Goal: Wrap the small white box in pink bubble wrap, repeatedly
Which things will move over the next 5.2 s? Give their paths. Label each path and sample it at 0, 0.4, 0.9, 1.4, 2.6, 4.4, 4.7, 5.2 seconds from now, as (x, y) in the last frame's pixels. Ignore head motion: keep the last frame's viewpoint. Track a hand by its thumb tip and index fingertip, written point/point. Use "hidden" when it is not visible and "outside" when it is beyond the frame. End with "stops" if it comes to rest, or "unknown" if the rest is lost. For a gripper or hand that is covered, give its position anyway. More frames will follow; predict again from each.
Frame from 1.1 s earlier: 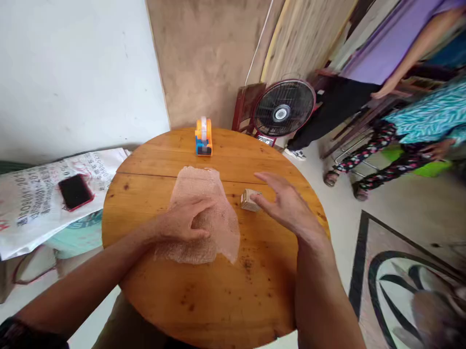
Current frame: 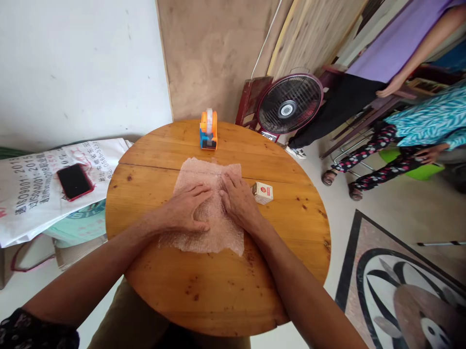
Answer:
small white box with red logo: (263, 192) (263, 192) (263, 192) (263, 192) (263, 192) (214, 200) (209, 201) (209, 202)
left hand: (206, 227)/(213, 194) (208, 227)/(212, 192) (209, 227)/(214, 196) (211, 214)/(215, 197) (209, 223)/(213, 198) (192, 206)/(208, 180) stops
right hand: (222, 191)/(220, 177) (218, 206)/(218, 183) (224, 204)/(220, 185) (228, 204)/(227, 195) (251, 199)/(249, 174) (215, 212)/(209, 194) (213, 215)/(209, 191) (214, 213)/(207, 191)

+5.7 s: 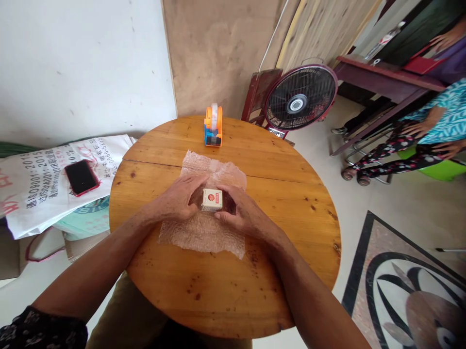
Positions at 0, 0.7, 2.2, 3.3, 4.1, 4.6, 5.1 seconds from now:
small white box with red logo: (212, 200) (213, 200) (213, 197) (211, 208) (210, 208) (207, 207) (206, 208)
pink bubble wrap sheet: (205, 208) (206, 208) (211, 189) (214, 194) (216, 195) (211, 194) (201, 194)
left hand: (192, 205)/(214, 179) (207, 209)/(216, 190) (202, 194)/(213, 184) (211, 204)/(202, 204) (209, 202)/(205, 195) (194, 199)/(197, 195) (185, 199)/(172, 184)
right hand: (218, 214)/(213, 186) (226, 210)/(231, 203) (229, 203)/(227, 208) (219, 198)/(225, 204) (221, 200)/(216, 200) (213, 211)/(212, 208) (212, 210)/(213, 210)

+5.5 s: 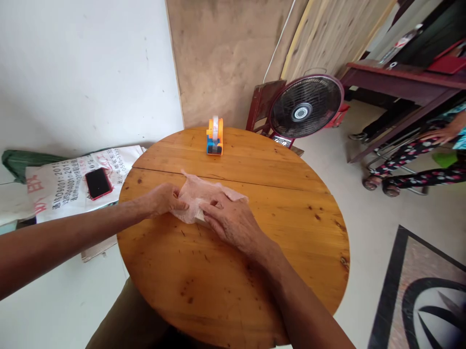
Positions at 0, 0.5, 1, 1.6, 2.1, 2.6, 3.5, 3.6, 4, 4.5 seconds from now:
small white box with red logo: (201, 214) (201, 216) (206, 216) (213, 216) (211, 218) (216, 219) (218, 218) (218, 218) (216, 218) (208, 214)
pink bubble wrap sheet: (202, 198) (210, 194) (218, 192) (226, 208) (226, 206) (228, 206) (223, 203) (223, 203) (218, 196) (212, 196)
left hand: (191, 207)/(186, 205) (202, 205)/(198, 204) (203, 214)/(205, 220) (204, 214)/(209, 220) (205, 216)/(219, 210) (210, 219)/(220, 207) (208, 216)/(219, 205) (209, 216)/(220, 204) (207, 215)/(217, 209) (201, 209)/(211, 194)
right hand: (208, 215)/(202, 211) (208, 216)/(202, 211) (209, 218)/(209, 213) (229, 194)/(217, 184) (229, 182)/(222, 173) (239, 200)/(235, 186) (233, 220)/(235, 204) (231, 218)/(234, 202) (215, 202)/(227, 191) (219, 219)/(218, 191)

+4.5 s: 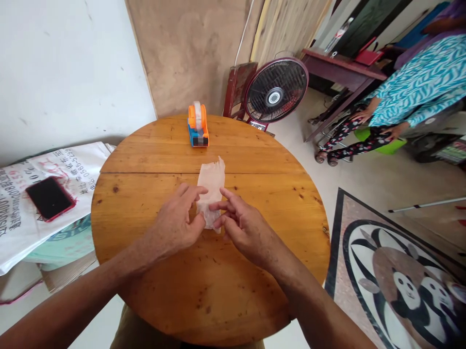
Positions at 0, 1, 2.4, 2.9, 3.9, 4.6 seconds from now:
pink bubble wrap sheet: (211, 195) (214, 195) (212, 194) (212, 198) (213, 193) (213, 213)
left hand: (202, 212)/(209, 193) (208, 215)/(208, 216) (211, 214)/(218, 182) (211, 213)/(219, 183) (211, 212)/(218, 208) (206, 211)/(199, 189)
right hand: (223, 218)/(216, 188) (205, 160)/(212, 147) (213, 154)/(214, 150) (213, 171)/(215, 159) (215, 169)/(212, 163) (220, 207)/(216, 210)

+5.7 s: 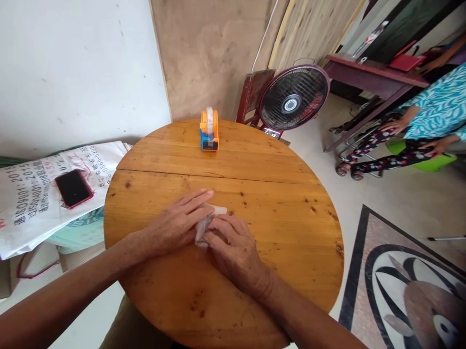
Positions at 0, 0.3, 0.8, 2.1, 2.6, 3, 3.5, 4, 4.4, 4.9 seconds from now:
small white box with red logo: (204, 234) (206, 233) (213, 217) (218, 223) (216, 217) (216, 216) (216, 215) stops
pink bubble wrap sheet: (206, 226) (207, 226) (216, 207) (219, 217) (215, 214) (214, 214) (214, 214) (214, 215) (216, 212) (217, 209)
left hand: (201, 224)/(213, 213) (206, 224)/(215, 212) (213, 198)/(207, 211) (215, 221)/(220, 187) (218, 211)/(215, 183) (215, 207)/(216, 187) (214, 206)/(217, 187) (213, 204)/(216, 189) (203, 189)/(203, 178) (214, 209)/(208, 178)
right hand: (215, 236)/(201, 238) (217, 235)/(204, 238) (214, 216)/(221, 185) (230, 193)/(227, 194) (223, 205)/(216, 207) (223, 211)/(214, 207) (228, 205)/(220, 208) (225, 231)/(220, 229) (238, 203)/(236, 190) (230, 204)/(232, 186)

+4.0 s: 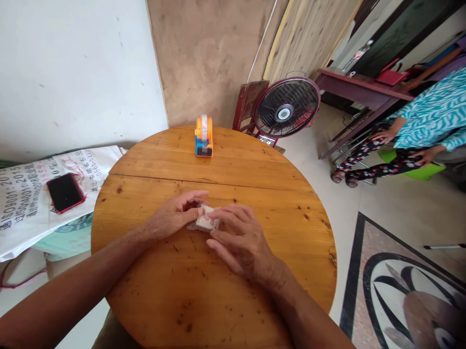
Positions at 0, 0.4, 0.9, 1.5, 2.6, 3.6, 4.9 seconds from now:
left hand: (204, 210)/(209, 194) (194, 194)/(196, 182) (205, 214)/(200, 183) (207, 218)/(202, 186) (206, 215)/(205, 196) (207, 216)/(208, 199) (204, 212)/(206, 196)
right hand: (214, 237)/(209, 236) (229, 208)/(227, 196) (221, 209)/(224, 191) (217, 199)/(217, 195) (212, 211)/(209, 212) (215, 207)/(211, 211) (209, 227)/(212, 192)

